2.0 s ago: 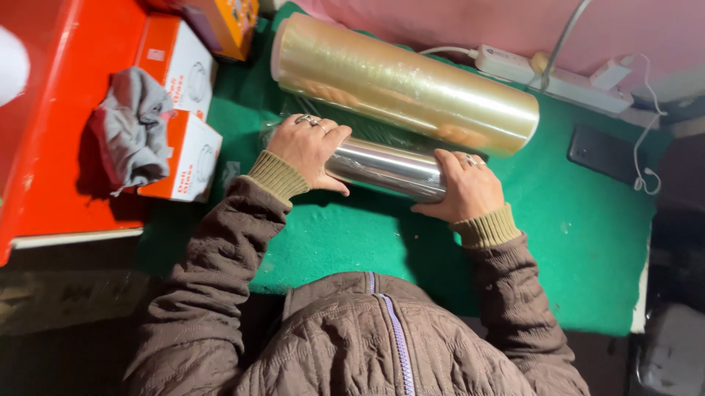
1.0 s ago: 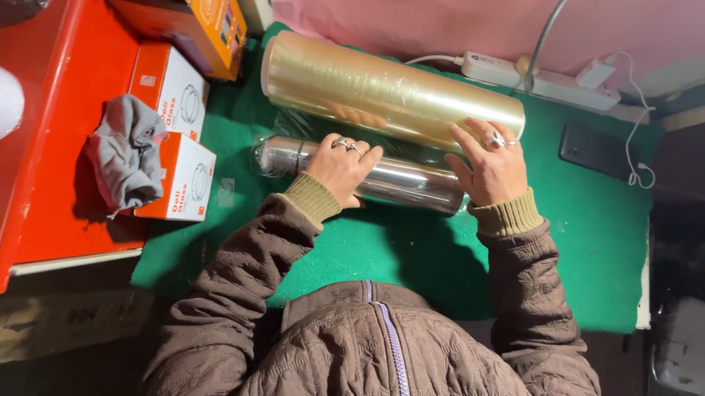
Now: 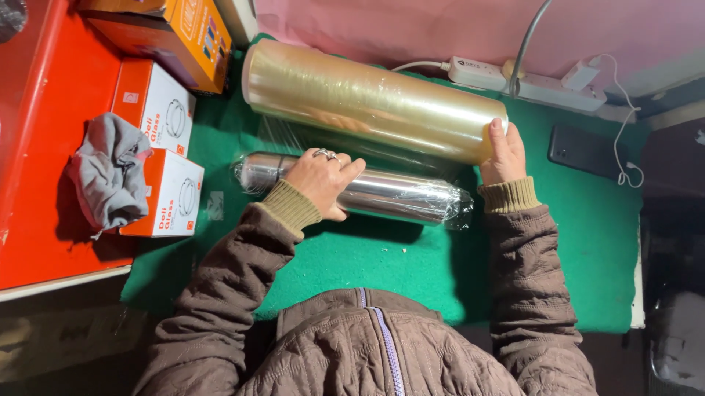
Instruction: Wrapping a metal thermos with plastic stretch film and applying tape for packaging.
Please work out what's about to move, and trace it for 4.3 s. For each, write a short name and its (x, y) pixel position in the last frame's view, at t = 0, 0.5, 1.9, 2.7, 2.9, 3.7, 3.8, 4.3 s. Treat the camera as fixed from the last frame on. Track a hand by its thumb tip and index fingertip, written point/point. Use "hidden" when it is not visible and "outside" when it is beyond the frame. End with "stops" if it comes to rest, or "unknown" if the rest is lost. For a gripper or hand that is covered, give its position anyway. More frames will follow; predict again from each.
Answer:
steel thermos: (350, 189) (344, 193) (327, 195) stops
large roll of stretch film: (374, 102) (372, 88) (372, 73) stops
left hand: (340, 217)/(359, 164) (339, 219)/(357, 167) (273, 166)/(214, 119) (245, 150)/(228, 135) stops
right hand: (501, 122)/(490, 113) (471, 115)/(479, 91) (282, 131)/(263, 128) (251, 134)/(237, 128) (250, 134)/(238, 130) (250, 135)/(244, 132) stops

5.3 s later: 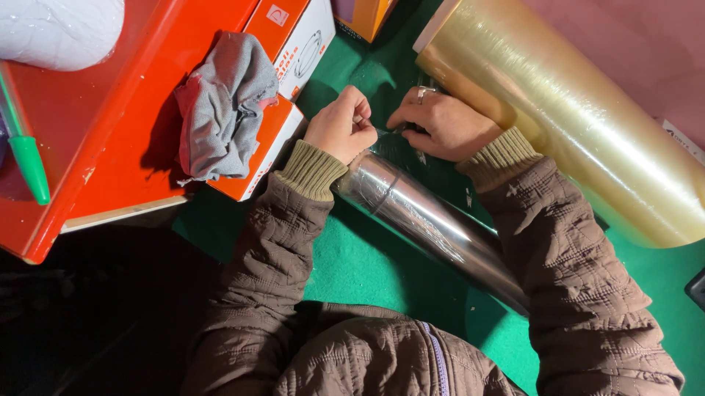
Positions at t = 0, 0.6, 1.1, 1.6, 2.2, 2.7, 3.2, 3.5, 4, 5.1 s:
left hand: (372, 132)/(360, 114) (375, 134)/(362, 117) (397, 149)/(392, 124) (392, 150)/(393, 131) (391, 150)/(394, 136) (390, 151)/(397, 140) (389, 150)/(397, 142) (389, 150)/(397, 143) (390, 148)/(395, 142) (466, 192)/(452, 176)
right hand: (407, 139)/(392, 124) (410, 141)/(405, 135) (412, 142)/(404, 137) (416, 139)/(413, 134) (424, 149)/(419, 142) (434, 155)/(430, 149) (439, 163)/(435, 156) (445, 171)/(440, 167) (465, 182)/(455, 179) (493, 180)/(488, 165)

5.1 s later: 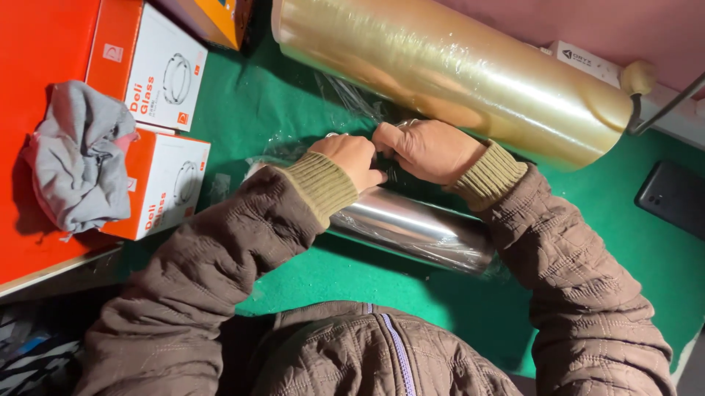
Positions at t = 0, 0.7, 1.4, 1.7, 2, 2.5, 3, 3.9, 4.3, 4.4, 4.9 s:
left hand: (379, 177)/(364, 165) (371, 172)/(370, 171) (372, 172)/(370, 172) (374, 175)/(369, 174) (373, 174)/(368, 174) (378, 173)/(371, 171) (379, 169)/(374, 168) (386, 175)/(380, 175) (383, 177)/(382, 177) (385, 183)/(382, 182) (389, 200)/(381, 197)
right hand: (397, 158)/(386, 146) (415, 159)/(392, 145) (452, 193)/(444, 171) (480, 205)/(474, 183) (510, 215)/(507, 193) (534, 205)/(520, 189) (538, 216)/(560, 227) (451, 202)/(447, 189) (455, 212)/(452, 207) (456, 214)/(453, 209) (426, 272)/(453, 219)

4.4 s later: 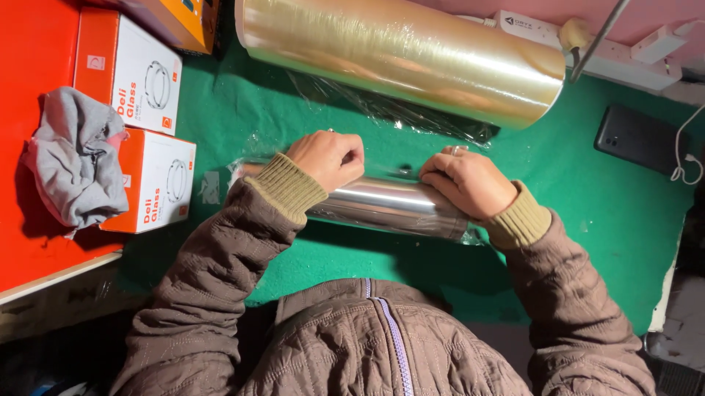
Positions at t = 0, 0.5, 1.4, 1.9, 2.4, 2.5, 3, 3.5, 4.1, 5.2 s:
steel thermos: (352, 201) (355, 203) (343, 220) (343, 215) (342, 210) (342, 211) (345, 211) (350, 205) (347, 209) (357, 217)
left hand: (357, 163)/(354, 163) (361, 175)/(353, 174) (374, 260)/(392, 197) (363, 252)/(398, 201) (377, 254)/(409, 196) (378, 254)/(410, 197) (383, 254)/(414, 198) (387, 219)/(395, 188) (383, 214)/(389, 189) (289, 218)/(288, 196)
right hand: (427, 182)/(424, 179) (405, 238)/(423, 183) (462, 239)/(476, 199) (488, 237)/(481, 213) (476, 229)/(469, 223) (478, 229)/(471, 224) (479, 238)/(474, 235) (356, 260)/(404, 172) (358, 259)/(413, 184) (359, 249)/(363, 191)

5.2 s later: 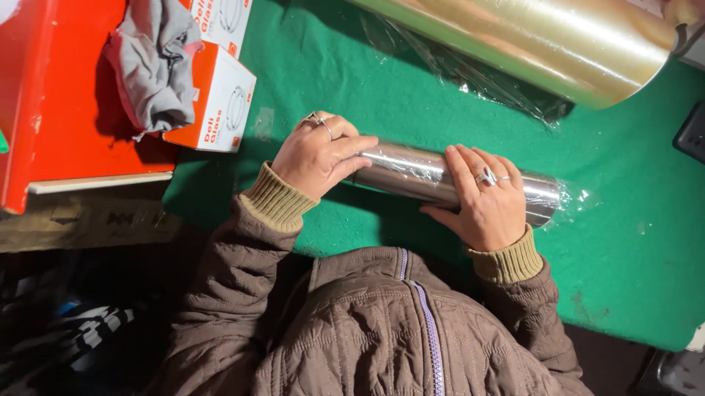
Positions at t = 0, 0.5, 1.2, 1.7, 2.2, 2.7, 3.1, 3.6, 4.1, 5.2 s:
steel thermos: (432, 176) (435, 176) (436, 176) (434, 183) (434, 184) (434, 184) (435, 182) (436, 181) (442, 186) (437, 187)
left hand: (367, 164)/(372, 141) (363, 151)/(369, 146) (366, 150)/(375, 143) (385, 189)/(385, 161) (373, 185)/(381, 179) (380, 215)/(361, 190) (377, 211)/(353, 191) (414, 178)/(405, 138) (338, 201)/(329, 141) (329, 184)/(340, 171)
right hand: (427, 209)/(448, 147) (427, 208)/(449, 147) (423, 191)/(433, 147) (418, 180)/(416, 169) (417, 189)/(409, 180) (415, 215)/(410, 210) (432, 189)/(440, 169) (396, 186)/(414, 124) (394, 214)/(407, 127) (389, 215)/(404, 128)

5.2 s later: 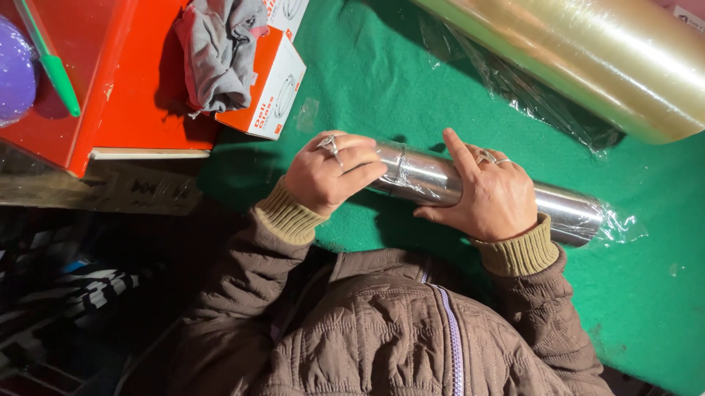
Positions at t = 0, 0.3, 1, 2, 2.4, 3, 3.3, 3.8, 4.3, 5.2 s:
left hand: (367, 176)/(382, 165) (360, 181)/(365, 173) (339, 189)/(331, 191) (358, 145)/(349, 153) (421, 157)/(415, 116) (467, 176)/(460, 121) (436, 174)/(429, 137) (374, 157)/(374, 127) (484, 203)/(465, 133) (385, 137)/(392, 128)
right hand: (420, 215)/(448, 130) (420, 216)/(449, 129) (420, 215)/(450, 128) (421, 215)/(451, 129) (423, 211)/(453, 128) (437, 195)/(459, 134) (426, 210)/(459, 131) (426, 211)/(461, 132) (452, 190)/(466, 153) (428, 206)/(463, 147)

